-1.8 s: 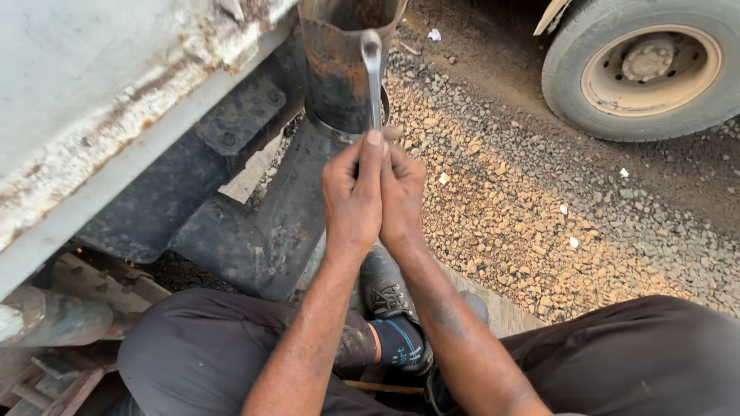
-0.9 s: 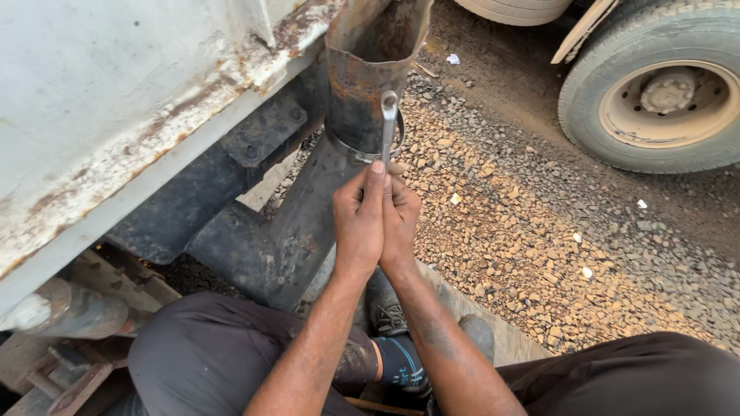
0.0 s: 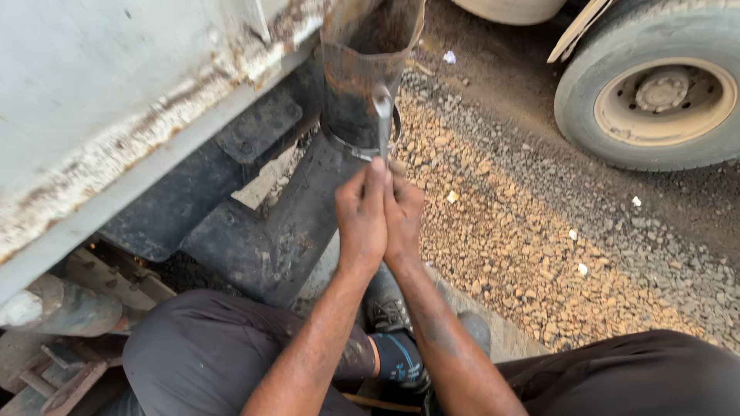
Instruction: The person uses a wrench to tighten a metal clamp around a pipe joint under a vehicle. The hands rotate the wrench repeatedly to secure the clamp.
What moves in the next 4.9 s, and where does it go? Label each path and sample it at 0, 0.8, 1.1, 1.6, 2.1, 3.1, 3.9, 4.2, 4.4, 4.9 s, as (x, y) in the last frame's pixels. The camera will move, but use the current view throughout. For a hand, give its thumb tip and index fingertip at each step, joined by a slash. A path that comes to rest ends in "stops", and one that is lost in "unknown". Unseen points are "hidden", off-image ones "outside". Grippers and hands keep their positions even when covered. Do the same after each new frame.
silver ring wrench: (384, 138) (374, 148) (371, 141) (372, 151) (376, 149) (389, 141) (389, 147) (389, 151) (390, 151) (388, 145)
left hand: (376, 162)/(398, 172) (370, 167)/(393, 180) (368, 167)/(392, 179) (370, 169)/(392, 184) (371, 168)/(394, 182) (379, 161)/(409, 173) (382, 168)/(408, 184) stops

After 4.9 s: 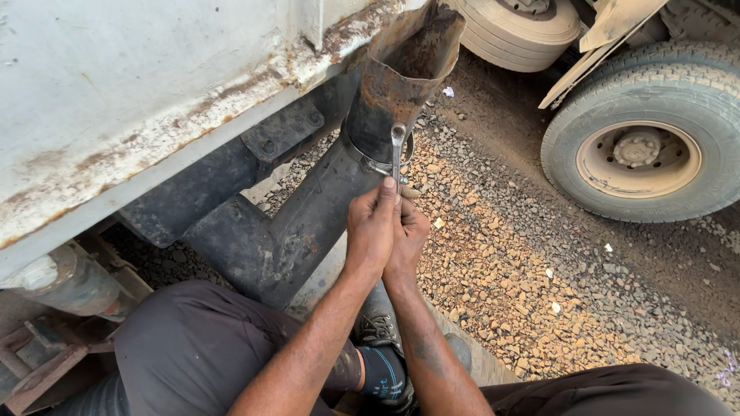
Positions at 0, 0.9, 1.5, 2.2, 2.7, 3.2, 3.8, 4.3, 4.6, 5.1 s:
silver ring wrench: (397, 163) (396, 160) (397, 154) (400, 151) (396, 157) (403, 155) (399, 149) (396, 144) (397, 144) (409, 136)
left hand: (391, 182)/(412, 200) (391, 177)/(413, 197) (391, 173)/(414, 192) (394, 174)/(415, 191) (392, 176)/(405, 189) (397, 174)/(412, 189) (391, 171)/(420, 187) (388, 167)/(415, 186) (388, 166)/(412, 188) (395, 162)/(418, 186)

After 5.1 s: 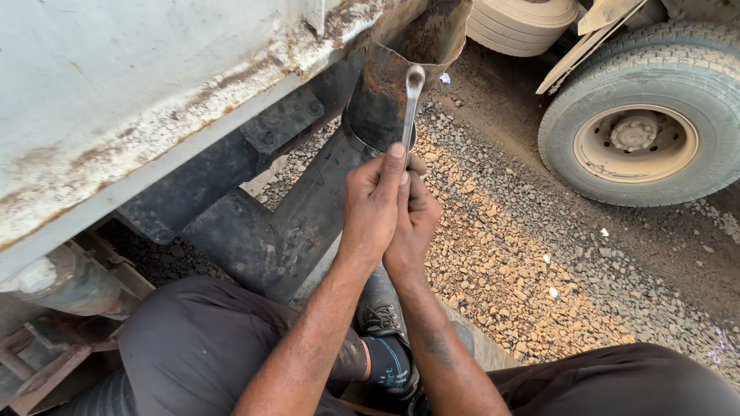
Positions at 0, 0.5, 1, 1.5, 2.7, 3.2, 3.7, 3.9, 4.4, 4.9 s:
silver ring wrench: (408, 124) (404, 122) (401, 128) (397, 121) (389, 120) (379, 127) (382, 123) (379, 128) (380, 129) (390, 120)
left hand: (395, 151)/(418, 176) (396, 155)/(420, 170) (398, 152)/(421, 169) (393, 149)/(421, 173) (389, 152)/(417, 168) (379, 152)/(407, 169) (380, 152)/(410, 169) (379, 151)/(409, 171) (380, 151)/(411, 170) (387, 146)/(415, 172)

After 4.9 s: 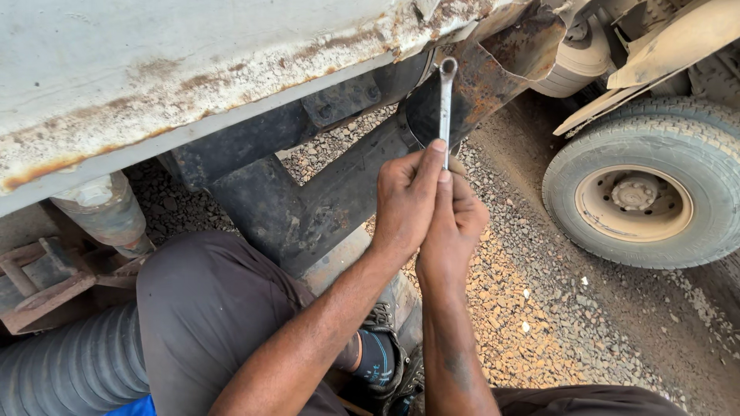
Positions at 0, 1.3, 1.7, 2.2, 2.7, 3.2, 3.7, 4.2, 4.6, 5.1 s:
silver ring wrench: (445, 121) (443, 128) (421, 127) (430, 126) (439, 127) (440, 125) (428, 123) (431, 122) (441, 128) (462, 135)
left hand: (438, 146)/(455, 178) (377, 128)/(417, 135) (376, 127)/(416, 136) (375, 130)/(416, 138) (368, 132)/(411, 139) (368, 132)/(410, 139) (369, 131)/(409, 137) (369, 131)/(410, 138) (395, 138)/(424, 146) (451, 162)/(465, 165)

